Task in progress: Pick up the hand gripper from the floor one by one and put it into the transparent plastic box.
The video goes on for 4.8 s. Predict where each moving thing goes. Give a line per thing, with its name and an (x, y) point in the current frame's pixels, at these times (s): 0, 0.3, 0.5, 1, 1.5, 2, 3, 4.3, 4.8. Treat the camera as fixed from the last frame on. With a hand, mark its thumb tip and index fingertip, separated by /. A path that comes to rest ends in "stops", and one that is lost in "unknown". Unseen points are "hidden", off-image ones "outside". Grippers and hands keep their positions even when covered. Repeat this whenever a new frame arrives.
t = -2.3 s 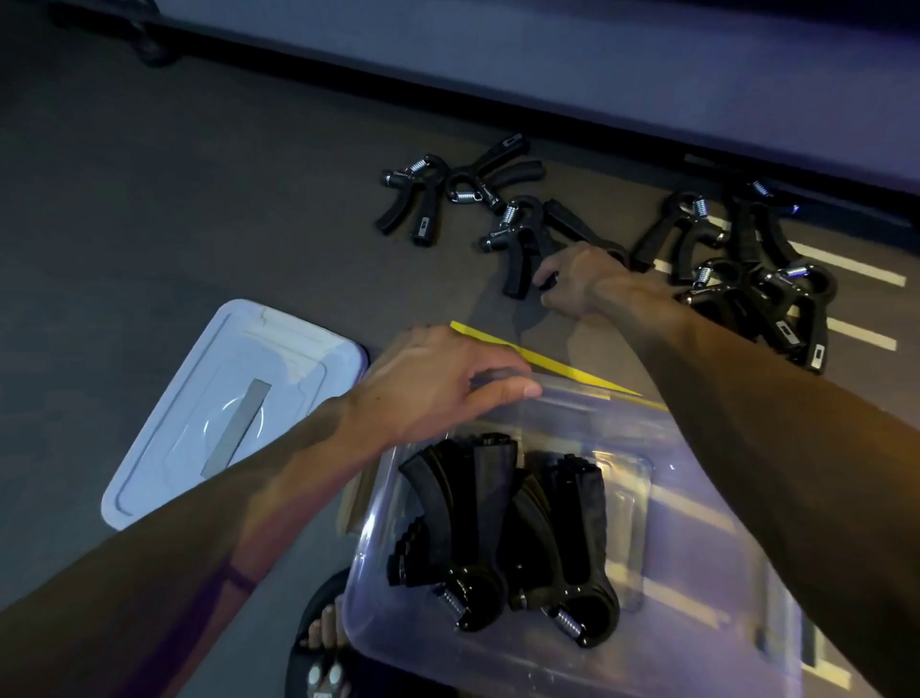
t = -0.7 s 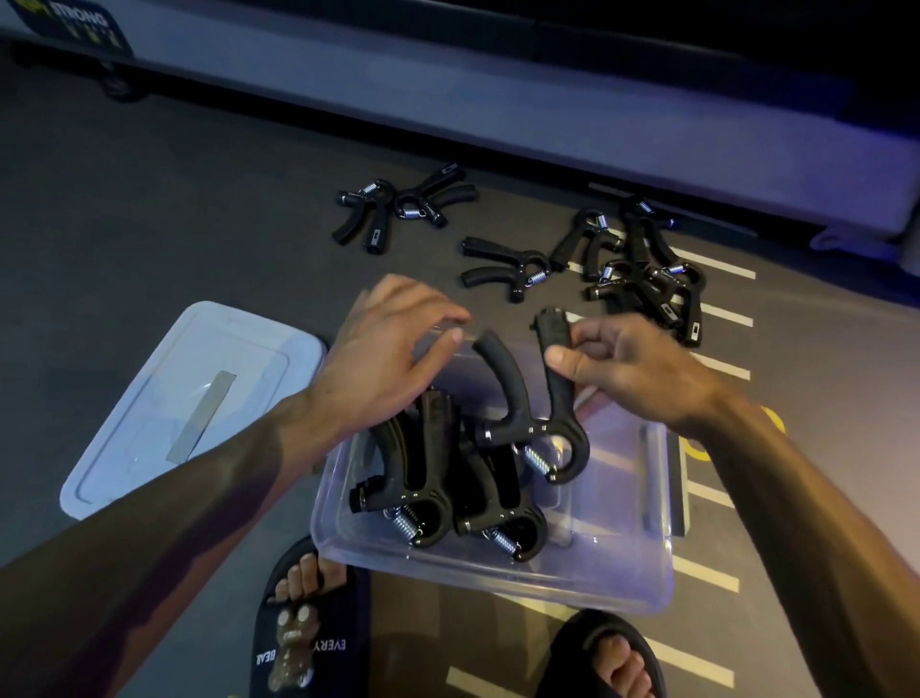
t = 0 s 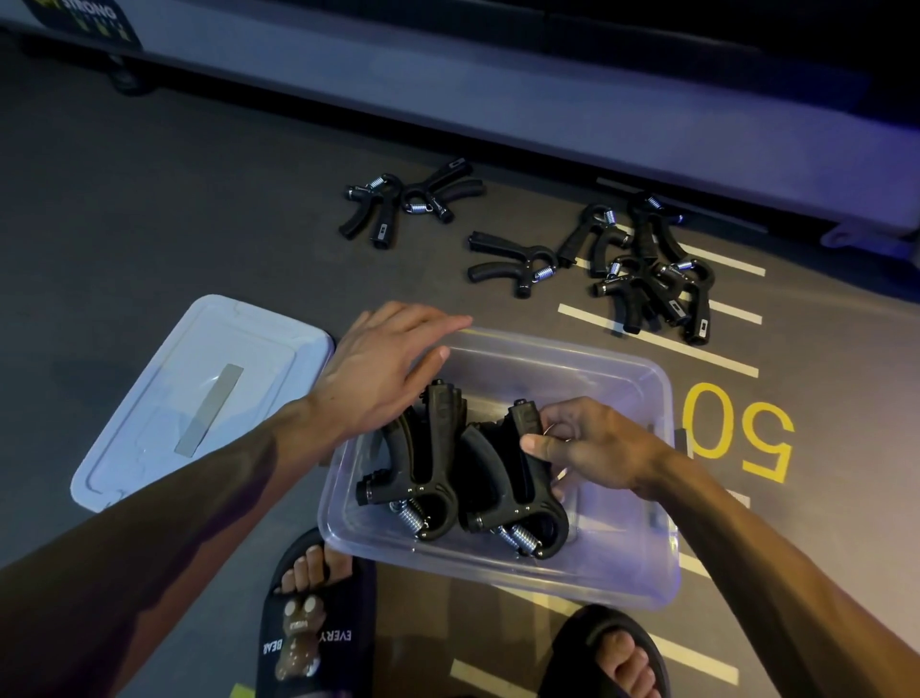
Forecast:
black hand gripper: (513, 263) (513, 263) (513, 263) (513, 263) (513, 263) (513, 263) (507, 254) (548, 419) (524, 487)
left hand: (442, 347)/(463, 315) (442, 346)/(462, 314) (442, 345)/(461, 313) (442, 346)/(462, 313) (443, 346)/(462, 313) (444, 343)/(462, 315) (453, 333)/(473, 311) (538, 398)/(546, 388) (503, 453)/(496, 430)
right hand: (525, 444)/(524, 448) (518, 443)/(543, 431) (513, 436)/(541, 438) (506, 452)/(539, 444) (506, 449)/(537, 444) (525, 410)/(547, 416) (517, 301)/(512, 291) (560, 330)/(544, 326) (542, 415)/(542, 416)

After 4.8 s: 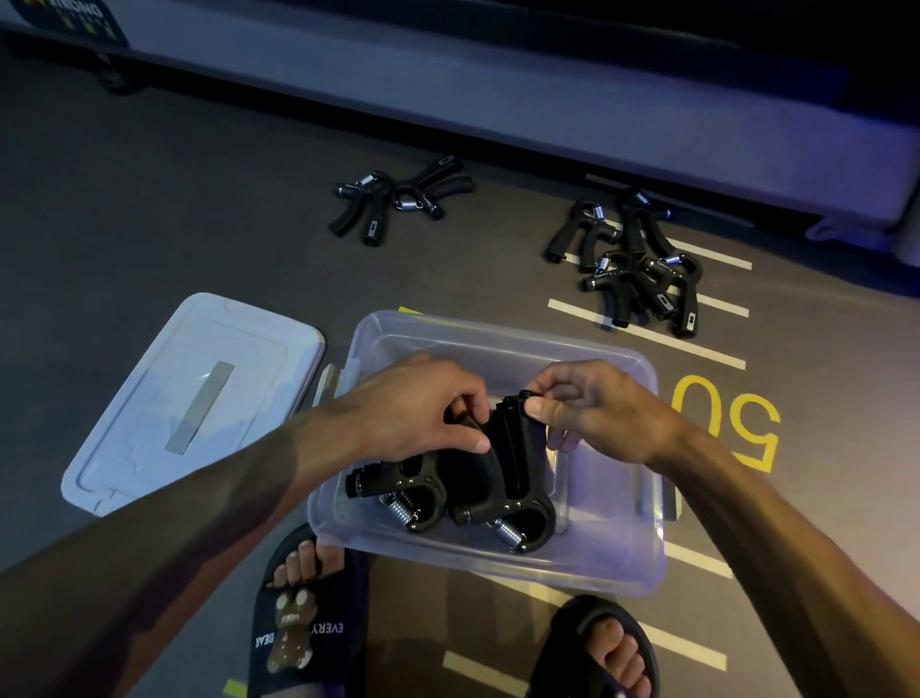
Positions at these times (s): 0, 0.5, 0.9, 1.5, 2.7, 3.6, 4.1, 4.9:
black hand gripper: (506, 472) (498, 469) (496, 468) (493, 467) (493, 468) (489, 478) (493, 446) (493, 446)
transparent plastic box: (489, 449) (489, 449) (489, 449) (489, 449) (489, 449) (489, 449) (480, 467) (471, 427)
left hand: (490, 444)/(484, 421) (482, 439)/(482, 408) (479, 445)/(484, 413) (480, 453)/(492, 417) (478, 454)/(497, 420) (494, 443)/(503, 418) (479, 338)/(494, 325) (467, 297)/(490, 287)
right hand: (529, 406)/(530, 407) (521, 486)/(540, 473) (511, 515)/(536, 522) (493, 526)/(516, 513) (493, 526)/(493, 506) (484, 521)/(514, 523) (578, 281)/(574, 288) (617, 290)/(610, 296)

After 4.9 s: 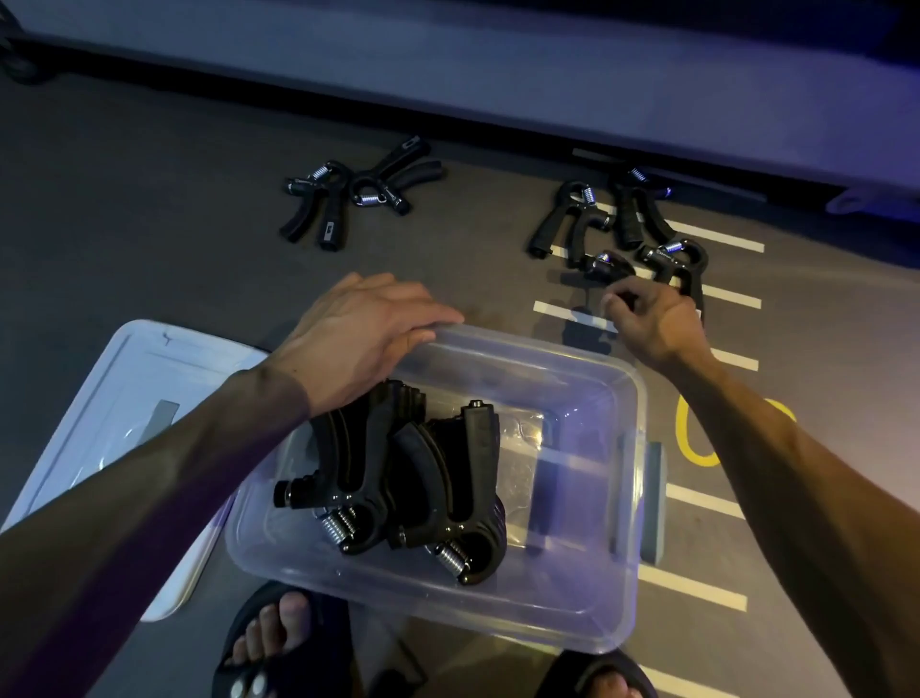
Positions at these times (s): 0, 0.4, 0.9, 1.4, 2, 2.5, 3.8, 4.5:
black hand gripper: (615, 273) (660, 233) (575, 465) (528, 490) (533, 523) (525, 525) (520, 537) (521, 550)
black hand gripper: (676, 266) (676, 266) (676, 266) (676, 266) (676, 266) (674, 271) (641, 341) (641, 409)
left hand: (429, 327)/(457, 311) (431, 341)/(451, 328) (498, 362)/(509, 340) (551, 444)/(571, 408) (566, 501)/(559, 451) (576, 506)/(558, 462) (543, 545)/(534, 477) (542, 473)/(535, 453)
right hand: (611, 294)/(603, 300) (724, 244)/(710, 225) (603, 444)/(607, 414) (560, 510)/(572, 502) (610, 373)/(612, 374) (649, 320)/(634, 321) (688, 337)/(682, 331) (680, 382)/(675, 349)

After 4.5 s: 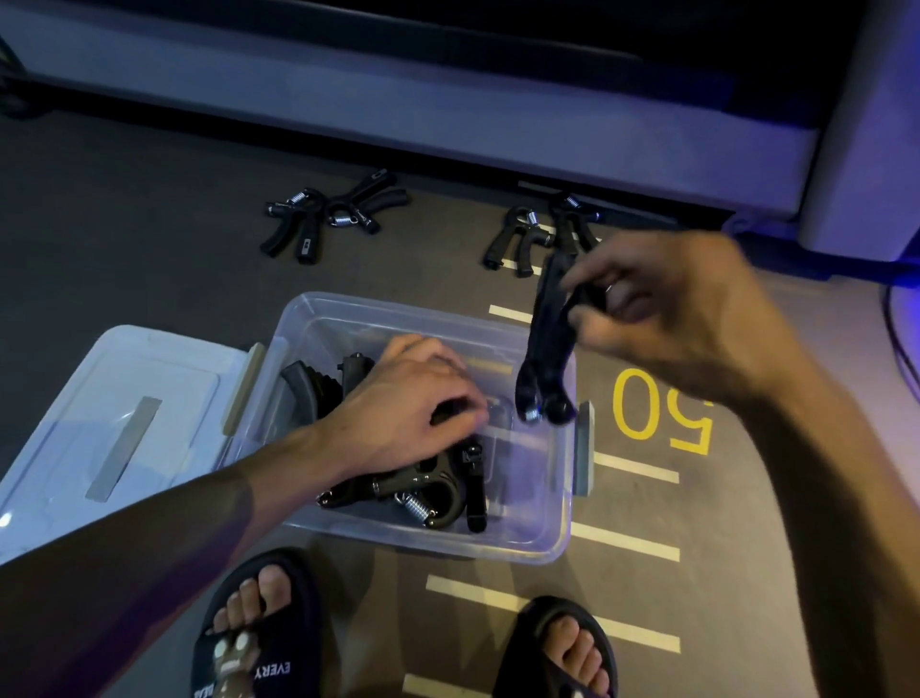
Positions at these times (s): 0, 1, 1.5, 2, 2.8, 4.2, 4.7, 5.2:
black hand gripper: (552, 343) (491, 468) (495, 477) stops
left hand: (488, 414)/(485, 407) (507, 424)/(509, 403) (511, 441)/(493, 422) (496, 474)/(489, 434) (485, 479)/(473, 436) (468, 361)/(471, 354) (438, 311)/(453, 307) (438, 312)/(453, 308)
right hand: (575, 317)/(569, 293) (488, 501)/(489, 489) (508, 439)/(502, 425) (488, 472)/(492, 441) (482, 480)/(486, 445) (537, 398)/(516, 388) (519, 283)/(518, 267) (516, 300)/(508, 284)

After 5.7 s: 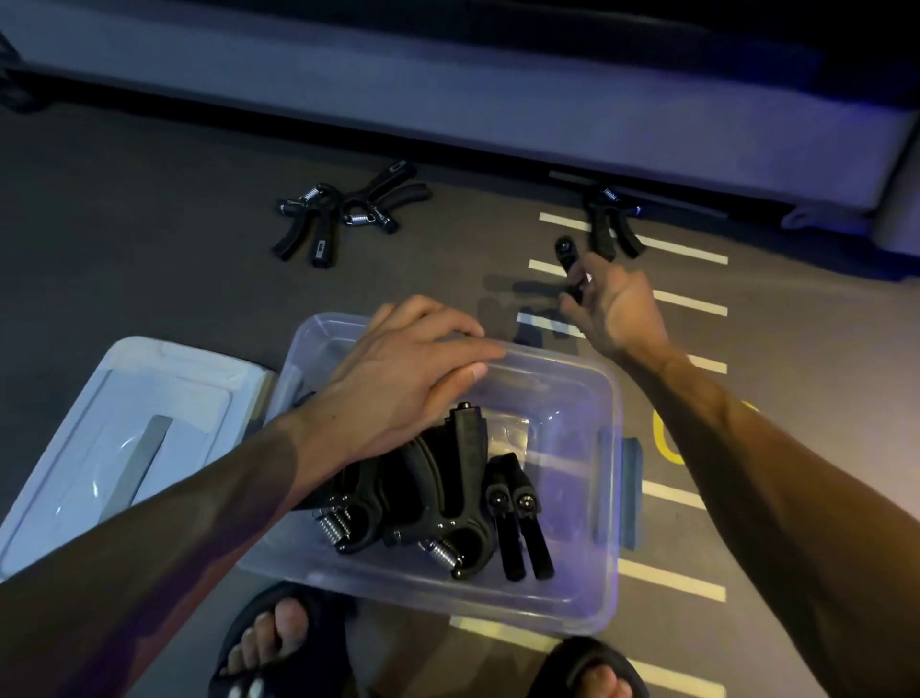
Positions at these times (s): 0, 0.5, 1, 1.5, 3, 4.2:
black hand gripper: (503, 517) (503, 517) (513, 539) (508, 542) (506, 536) (507, 532)
black hand gripper: (528, 514) (528, 514) (534, 530) (530, 538) (525, 530) (527, 523)
black hand gripper: (574, 269) (657, 266) (574, 455) (551, 531) stops
left hand: (477, 363)/(495, 347) (529, 478)/(527, 441) (552, 536)/(528, 477) (544, 521)/(522, 487) (543, 520)/(519, 481) (524, 514)/(509, 479)
right hand: (562, 299)/(572, 288) (686, 256)/(700, 246) (557, 433)/(589, 416) (551, 509)/(565, 496) (545, 522)/(551, 489) (530, 516)/(535, 471)

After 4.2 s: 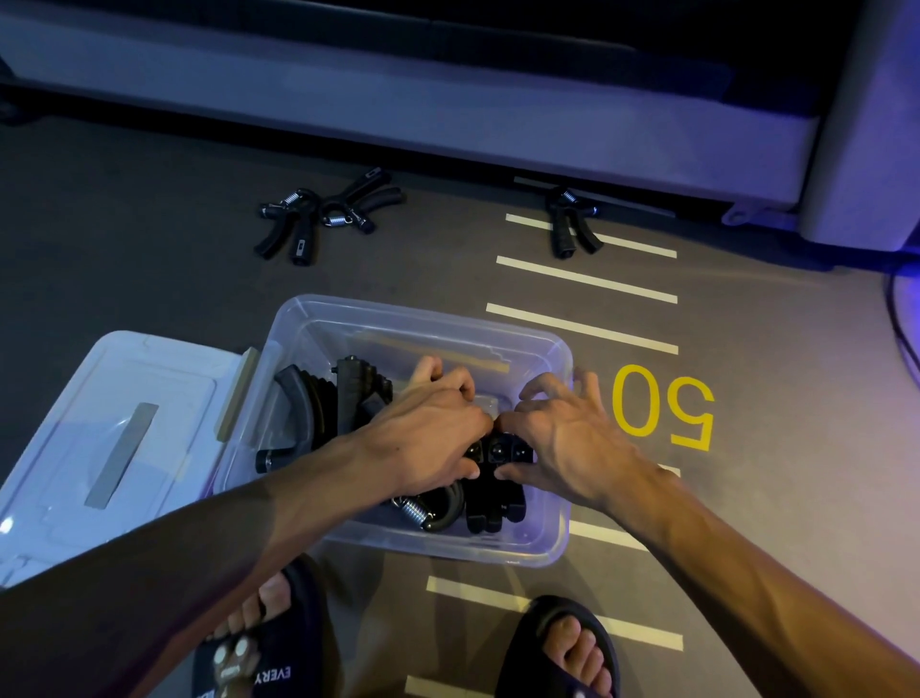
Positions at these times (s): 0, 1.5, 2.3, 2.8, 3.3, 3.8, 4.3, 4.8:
black hand gripper: (494, 486) (495, 489) (494, 490) (493, 492) (493, 504) (494, 504) (496, 506) (501, 484)
black hand gripper: (513, 476) (516, 475) (517, 475) (515, 476) (515, 493) stops
left hand: (488, 469)/(474, 440) (507, 464)/(486, 439) (507, 457)/(488, 437) (506, 460)/(489, 440) (509, 475)/(494, 447) (507, 473)/(500, 444) (513, 478)/(502, 451) (497, 505)/(480, 452)
right hand: (493, 471)/(499, 433) (501, 473)/(513, 444) (505, 472)/(503, 436) (500, 475)/(509, 442) (500, 501)/(511, 448) (522, 499)/(512, 451) (526, 497)/(514, 452) (515, 513)/(504, 450)

